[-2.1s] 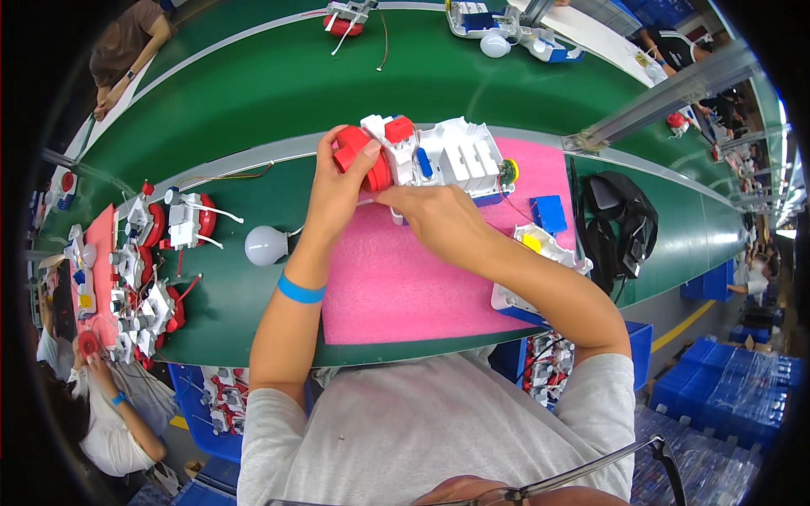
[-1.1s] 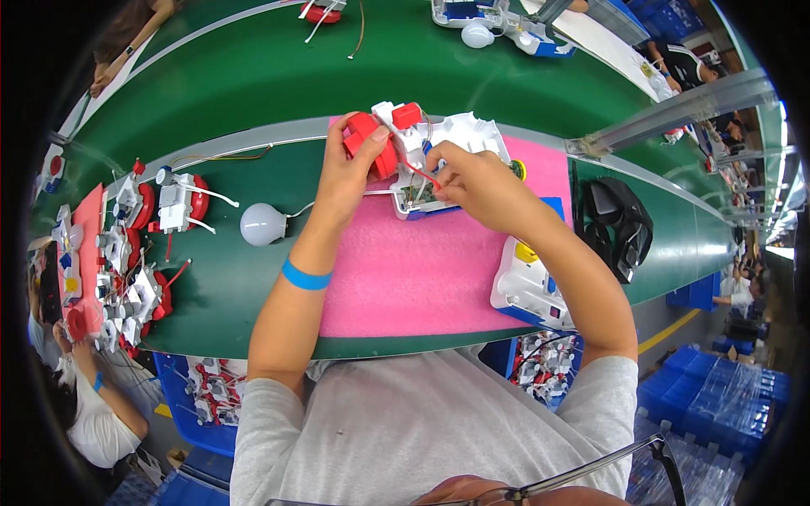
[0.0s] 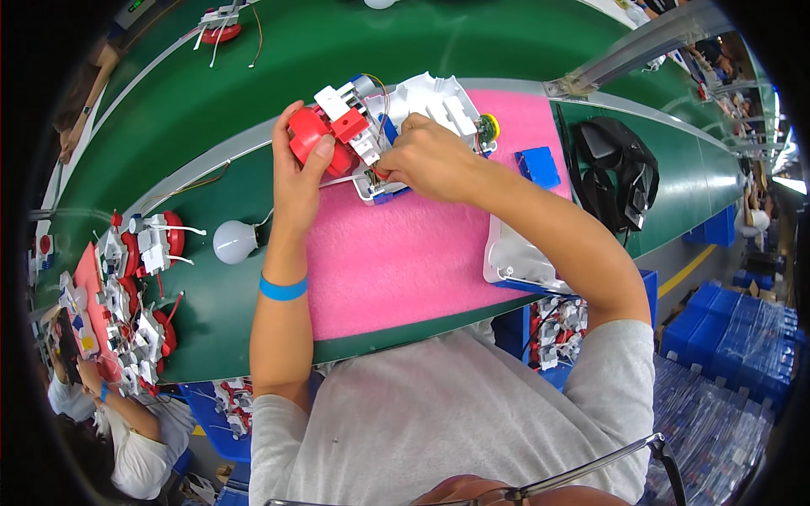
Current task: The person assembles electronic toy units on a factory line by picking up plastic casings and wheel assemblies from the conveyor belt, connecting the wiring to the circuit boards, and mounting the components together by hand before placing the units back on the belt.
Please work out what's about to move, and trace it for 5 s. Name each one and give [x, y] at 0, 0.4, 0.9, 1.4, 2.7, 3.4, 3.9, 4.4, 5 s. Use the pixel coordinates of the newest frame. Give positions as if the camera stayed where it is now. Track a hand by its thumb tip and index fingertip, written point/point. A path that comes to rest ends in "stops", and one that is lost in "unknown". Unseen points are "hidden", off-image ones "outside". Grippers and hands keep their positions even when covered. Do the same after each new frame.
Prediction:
red wheel assembly with white motor mount: [333, 130] [334, 133] [331, 141] [414, 122] [432, 66] hidden outside outside outside
white and blue casing with circuit board: [428, 124] [428, 124] [428, 124] [437, 136] [438, 120] outside outside outside outside
white and blue cover with yellow speaker: [524, 256] [524, 256] [524, 256] [524, 256] [529, 242] [514, 46] [497, 38] [512, 40] [451, 24]
white bulb on a wire: [235, 242] [235, 242] [235, 242] [235, 242] [235, 242] [367, 3] outside [254, 20] [254, 20]
blue battery pack: [538, 167] [538, 167] [538, 167] [538, 167] [538, 167] outside [530, 5] [496, 4] [496, 4]
left hand: [327, 135]/[301, 106] [324, 136]/[302, 105] [328, 139]/[307, 108] [406, 137]/[351, 80] [367, 136]/[373, 137] outside outside outside/[414, 3] [152, 119]/[142, 120]
right hand: [392, 182]/[390, 176] [393, 180]/[390, 174] [396, 179]/[392, 178] [538, 181]/[542, 163] [576, 265]/[568, 230] [543, 66]/[530, 50] [513, 56]/[508, 50] [534, 60]/[541, 57] [303, 9]/[319, 17]

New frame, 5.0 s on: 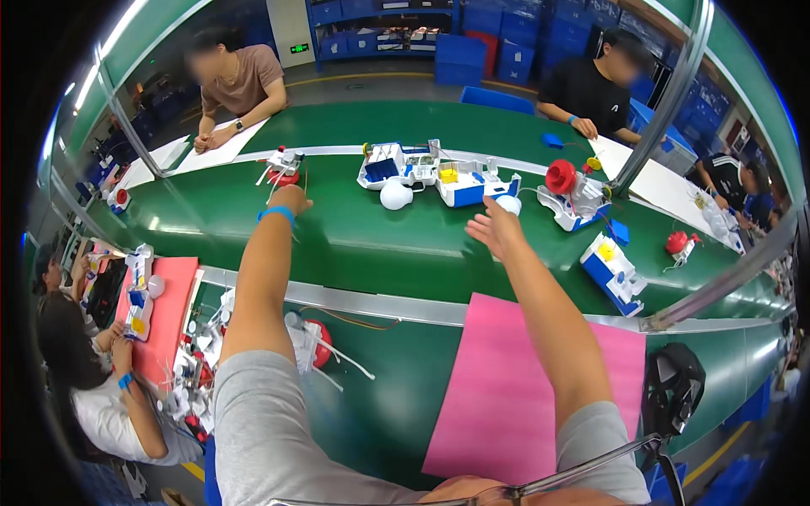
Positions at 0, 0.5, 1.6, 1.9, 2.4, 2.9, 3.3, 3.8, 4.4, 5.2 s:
white and blue casing with circuit board and ribbed insert: [397, 166] [397, 166] [381, 178] [362, 160] [467, 167] [606, 420] [591, 429] [583, 427] [583, 427] [580, 419]
white and blue cover with yellow speaker: [476, 182] [478, 175] [480, 141] [494, 132] [695, 117] [732, 361] [666, 399] [665, 410] stops
white bulb on a wire: [395, 195] [395, 195] [395, 195] [371, 194] [492, 383] outside [552, 476] [526, 450] [560, 467] [675, 439]
red wheel assembly with white motor mount: [283, 167] [283, 167] [277, 187] [275, 186] [417, 307] [526, 415] [516, 407] [501, 405] [476, 416] [488, 434]
left hand: [307, 202]/[296, 194] [303, 179]/[297, 180] [337, 191]/[341, 201] [311, 177]/[309, 188] [355, 170]/[339, 206] [603, 374]/[575, 374] [594, 385]/[579, 380] [578, 351]/[568, 347] [456, 400]/[464, 381] [469, 448]/[466, 449]
right hand: [482, 197]/[485, 205] [458, 179]/[458, 189] [468, 162]/[480, 166] [490, 157]/[496, 162] [743, 196]/[719, 180] [743, 421]/[736, 399] [695, 420]/[685, 412] [682, 427]/[693, 410] [618, 474]/[620, 432] [618, 482]/[623, 469]

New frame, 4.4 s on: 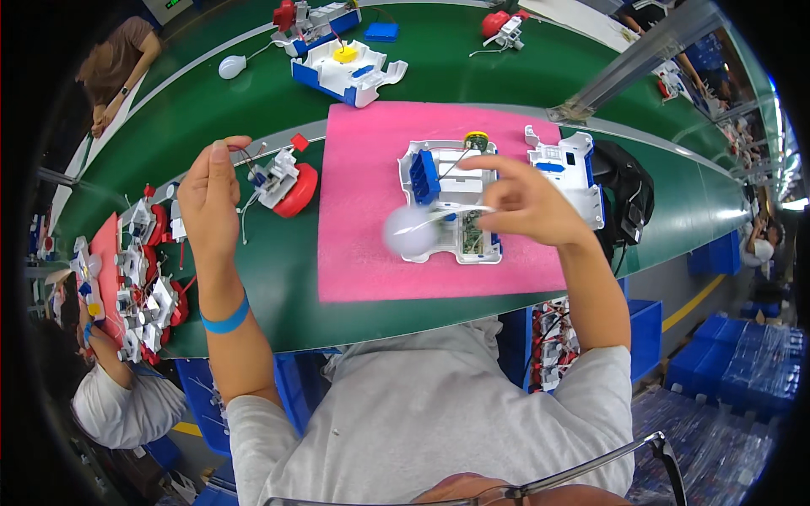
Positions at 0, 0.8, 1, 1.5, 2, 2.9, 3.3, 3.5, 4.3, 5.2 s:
white and blue casing with circuit board and ribbed insert: [451, 200] [460, 203] [457, 201] [472, 183] stops
white bulb on a wire: [411, 231] [588, 208] stops
red wheel assembly with white motor mount: [283, 182] [287, 186] [282, 177] [317, 197] [346, 186] [307, 189] [240, 179] [235, 185] [618, 293] [548, 360]
left hand: [217, 144]/[241, 141] [226, 175]/[248, 193] [229, 165]/[253, 187] [251, 93]/[283, 135] [269, 86]/[259, 33] [278, 230]/[283, 166] [215, 223]/[263, 156] [228, 232]/[244, 161] [564, 315]/[579, 205] [448, 237]/[466, 229]
right hand: [484, 228]/[463, 173] [524, 265]/[520, 244] [508, 265]/[507, 249] [431, 247]/[432, 185] [354, 214]/[352, 141] [456, 204]/[442, 194] [470, 373]/[470, 366] [509, 369]/[510, 361] [612, 305]/[617, 270] [543, 367]/[548, 360]

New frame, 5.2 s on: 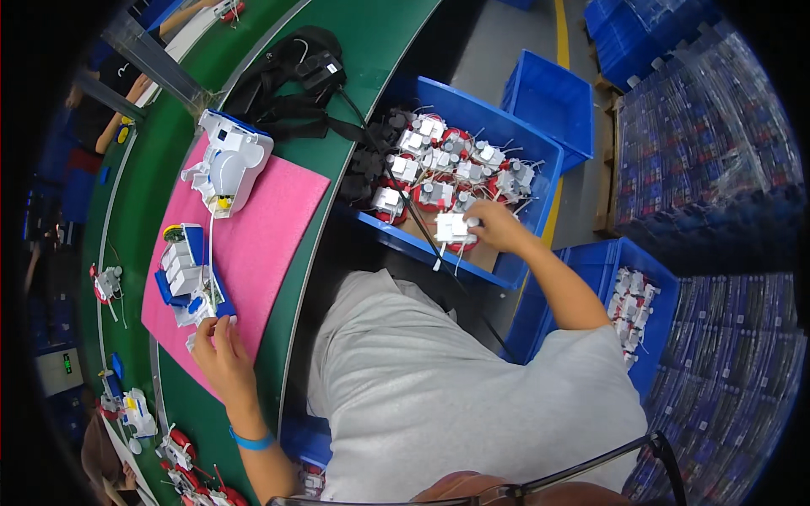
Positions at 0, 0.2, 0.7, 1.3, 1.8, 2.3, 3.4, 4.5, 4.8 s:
red wheel assembly with white motor mount: [454, 230] [433, 230] [418, 222] hidden hidden hidden hidden hidden hidden
red wheel assembly with white motor mount: [106, 283] [106, 283] [106, 283] [106, 283] [106, 283] [106, 283] [97, 348] [114, 391] [120, 391]
left hand: [230, 330]/[221, 318] [222, 337]/[212, 323] [221, 328]/[201, 314] [176, 343]/[160, 345] [207, 333]/[188, 326] [204, 318]/[191, 313] [209, 316]/[197, 308] [144, 393]/[137, 362] [135, 410]/[127, 377]
right hand: [472, 231]/[468, 220] [450, 233]/[445, 224] [436, 230]/[428, 217] [116, 219]/[114, 213] [130, 264]/[128, 253] [153, 155]/[150, 148] [128, 310]/[128, 301] [143, 308]/[153, 298] [195, 264]/[190, 256]

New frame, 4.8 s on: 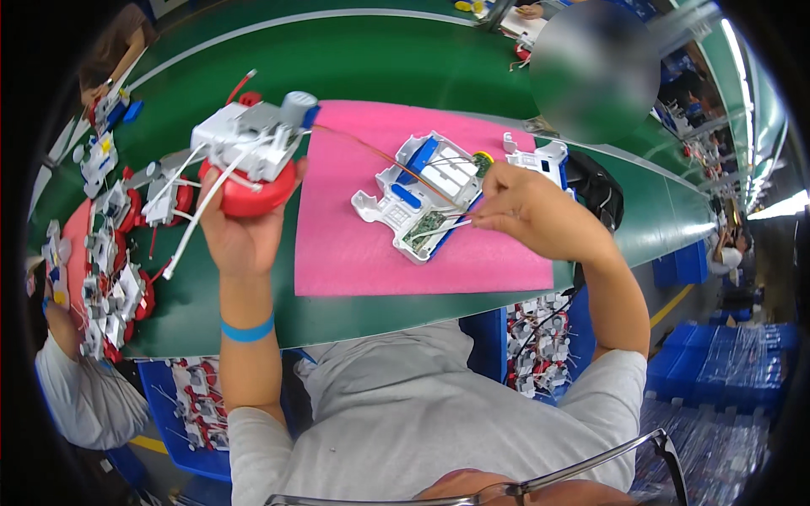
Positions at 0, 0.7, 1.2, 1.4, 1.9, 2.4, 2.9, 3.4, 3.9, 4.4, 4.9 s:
red wheel assembly with white motor mount: [249, 157] [300, 159] [306, 164] [309, 162] [307, 169] [301, 170] [302, 170] [308, 172] [315, 172] [325, 171] [314, 154]
left hand: [200, 176]/[229, 134] [277, 166]/[297, 142] [269, 175]/[287, 148] [266, 178]/[287, 146] [257, 183]/[282, 152] [255, 175]/[278, 150] [259, 172]/[273, 152] [262, 178]/[275, 155] [272, 184]/[291, 159] [294, 188]/[312, 156] [291, 183]/[314, 151]
right hand: [481, 232]/[478, 217] [429, 215]/[420, 221] [436, 230]/[425, 229] [437, 238]/[428, 240] [429, 247]/[432, 243] [430, 244]/[432, 240] [431, 245]/[432, 242] [432, 245]/[433, 245] [432, 241]/[435, 240] [425, 240]/[421, 231] [424, 241]/[421, 228]

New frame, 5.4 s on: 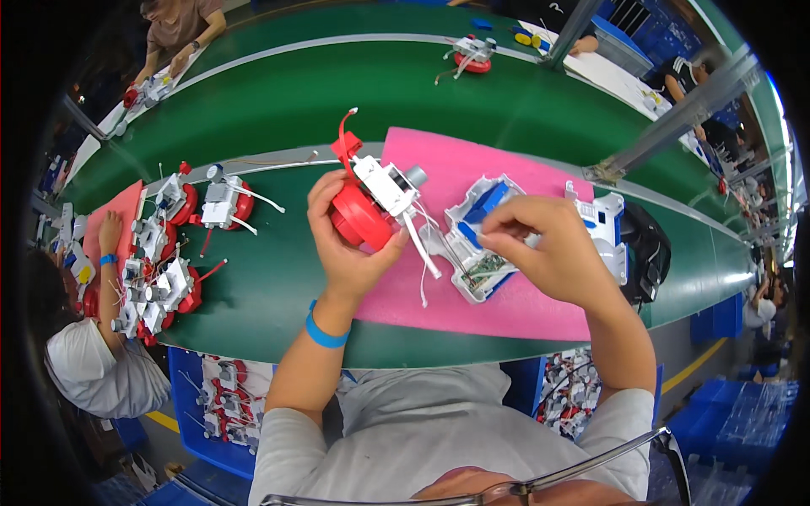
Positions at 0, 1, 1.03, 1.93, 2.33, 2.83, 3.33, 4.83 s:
red wheel assembly with white motor mount: [372, 202] [453, 229] [454, 229] [456, 229] [457, 227] [456, 227] [458, 227] [460, 251]
left hand: [403, 227]/[339, 177] [447, 257]/[465, 226] [448, 256]/[468, 226] [453, 252]/[472, 218] [445, 239]/[466, 215] [449, 239]/[465, 214] [447, 241]/[469, 216] [458, 293]/[425, 202]
right hand: [485, 245]/[491, 236] [491, 259]/[479, 261] [489, 258]/[478, 261] [484, 264]/[474, 265] [488, 263]/[477, 263] [490, 264]/[477, 263] [488, 263]/[474, 263] [485, 298]/[493, 277]

